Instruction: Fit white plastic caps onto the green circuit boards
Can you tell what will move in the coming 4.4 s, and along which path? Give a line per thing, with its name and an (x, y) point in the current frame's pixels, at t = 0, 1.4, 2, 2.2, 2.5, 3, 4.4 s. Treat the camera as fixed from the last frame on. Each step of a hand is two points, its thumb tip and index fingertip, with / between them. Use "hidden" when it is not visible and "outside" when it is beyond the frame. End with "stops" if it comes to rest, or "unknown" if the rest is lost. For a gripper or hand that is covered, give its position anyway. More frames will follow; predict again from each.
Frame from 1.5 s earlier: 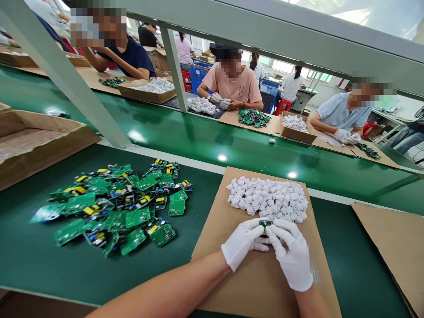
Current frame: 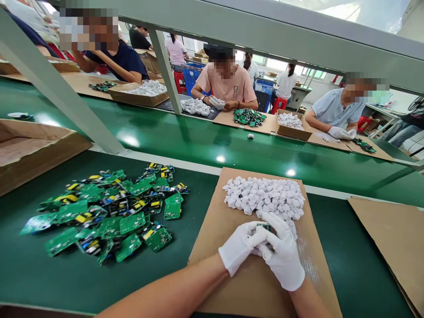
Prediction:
left hand: (272, 235)/(270, 239) (268, 236)/(268, 234) (272, 234)/(273, 238) (271, 233)/(275, 236) (267, 230)/(273, 237) (273, 235)/(275, 238) (212, 163)/(212, 160)
right hand: (262, 240)/(256, 230) (268, 232)/(262, 217) (265, 232)/(258, 222) (268, 231)/(262, 220) (263, 236)/(262, 219) (272, 230)/(262, 220) (262, 237)/(258, 223)

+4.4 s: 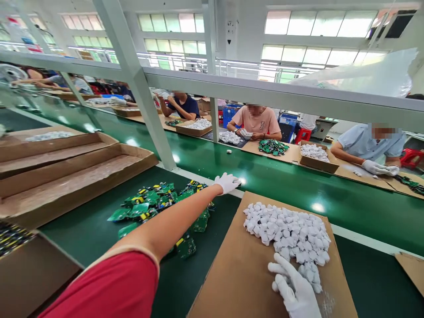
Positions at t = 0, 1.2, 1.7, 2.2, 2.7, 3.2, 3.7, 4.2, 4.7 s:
green circuit board: hidden (284, 269) (284, 273) (284, 272) (279, 265) (275, 254) (279, 256) (279, 255) (279, 260)
white plastic cap: hidden hidden (330, 299) (344, 299) (304, 271) (294, 266) (295, 268) (288, 263) (284, 264)
left hand: (237, 186)/(237, 184) (285, 275)/(289, 265) (285, 277)/(291, 268) (286, 277)/(289, 271) (284, 270)/(285, 265) (282, 259)/(283, 252) (279, 254)/(285, 252) (282, 258)/(287, 249) (279, 265)/(287, 251)
right hand: (279, 275)/(275, 258) (319, 292)/(317, 270) (324, 294)/(325, 289) (344, 294)/(342, 283) (309, 271)/(306, 266) (297, 272)/(295, 271) (296, 269)/(296, 260) (293, 270)/(294, 259) (288, 273)/(284, 266)

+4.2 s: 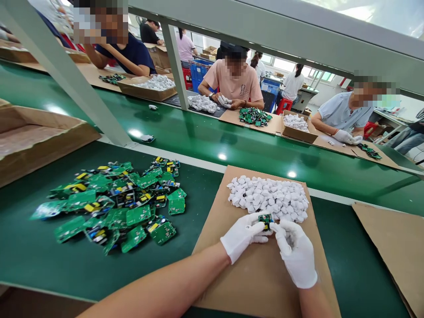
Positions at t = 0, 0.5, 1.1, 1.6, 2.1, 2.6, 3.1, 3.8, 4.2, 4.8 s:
green circuit board: (266, 222) (266, 226) (264, 227) (268, 228) (266, 226) (266, 229) (271, 228) (270, 235) stops
white plastic cap: (273, 226) (270, 228) (274, 229) (278, 230) hidden hidden hidden hidden hidden (275, 238)
left hand: (269, 224)/(272, 215) (266, 230)/(272, 216) (276, 237)/(278, 233) (273, 229)/(276, 232) (271, 231)/(278, 230) (275, 236)/(276, 240) (275, 233)/(279, 237) (271, 232)/(275, 232) (269, 230)/(274, 236) (271, 234)/(278, 234)
right hand: (278, 231)/(278, 222) (273, 235)/(270, 230) (269, 238)/(264, 225) (270, 234)/(277, 212) (271, 237)/(267, 228) (269, 234)/(270, 213) (272, 231)/(267, 217) (276, 229)/(269, 215) (272, 233)/(268, 216) (280, 230)/(271, 214)

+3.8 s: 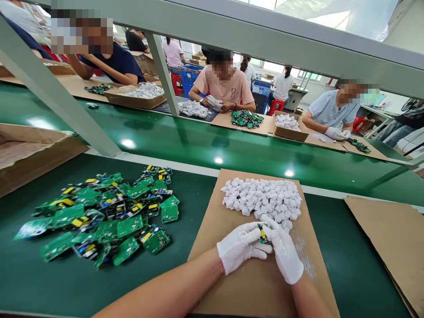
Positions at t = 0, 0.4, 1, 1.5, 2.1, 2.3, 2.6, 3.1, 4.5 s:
green circuit board: (264, 234) (262, 235) (263, 236) (264, 227) (258, 224) (254, 228) (253, 230) (256, 226) (261, 224)
white plastic cap: hidden hidden (272, 238) (265, 234) (258, 229) (257, 233) (258, 231) (259, 228) hidden
left hand: (263, 231)/(269, 230) (262, 229)/(267, 235) (263, 233)/(272, 232) (268, 232)/(272, 238) (266, 232)/(267, 225) (262, 239)/(268, 226) (258, 236)/(266, 222) (265, 232)/(266, 220) (267, 230)/(273, 234)
right hand: (270, 228)/(263, 215) (266, 232)/(262, 216) (273, 229)/(265, 214) (267, 228)/(259, 218) (286, 235)/(281, 210) (282, 281)/(278, 220) (255, 280)/(262, 226) (286, 240)/(285, 214) (264, 227)/(255, 222)

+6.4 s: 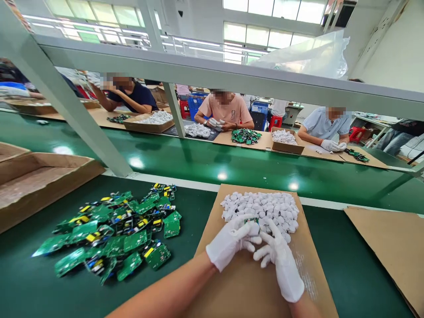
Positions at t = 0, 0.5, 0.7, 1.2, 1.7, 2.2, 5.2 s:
green circuit board: (252, 222) (225, 175) (224, 181) stops
white plastic cap: (253, 229) (231, 191) (223, 177) stops
left hand: (255, 222)/(259, 221) (230, 166)/(228, 163) (245, 182)/(245, 176) (279, 249)/(281, 234) (279, 260)/(279, 247) (287, 270)/(296, 273) (166, 197)/(171, 189)
right hand: (273, 235)/(267, 220) (273, 238)/(267, 222) (275, 237)/(271, 221) (253, 264)/(251, 272) (277, 243)/(277, 222) (280, 255)/(260, 232) (279, 240)/(261, 229)

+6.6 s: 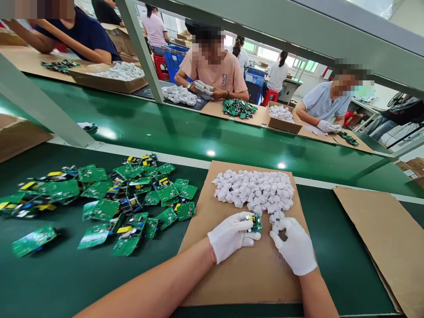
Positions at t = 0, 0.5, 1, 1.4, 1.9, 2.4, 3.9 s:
green circuit board: (255, 223) (257, 222) (253, 218) (250, 212) stops
white plastic cap: (278, 226) (278, 233) (274, 219) (269, 214) (265, 217) (266, 218) (259, 218)
left hand: (255, 224)/(256, 218) (255, 221)/(258, 214) (254, 222)/(254, 217) (252, 217)/(255, 208) (251, 214)/(255, 209) (252, 215)/(256, 208) (254, 219)/(259, 205)
right hand: (276, 231)/(278, 231) (279, 236)/(279, 234) (282, 220)/(277, 217) (269, 219)/(270, 210) (267, 222)/(267, 221) (268, 217)/(263, 216) (261, 223)/(260, 210)

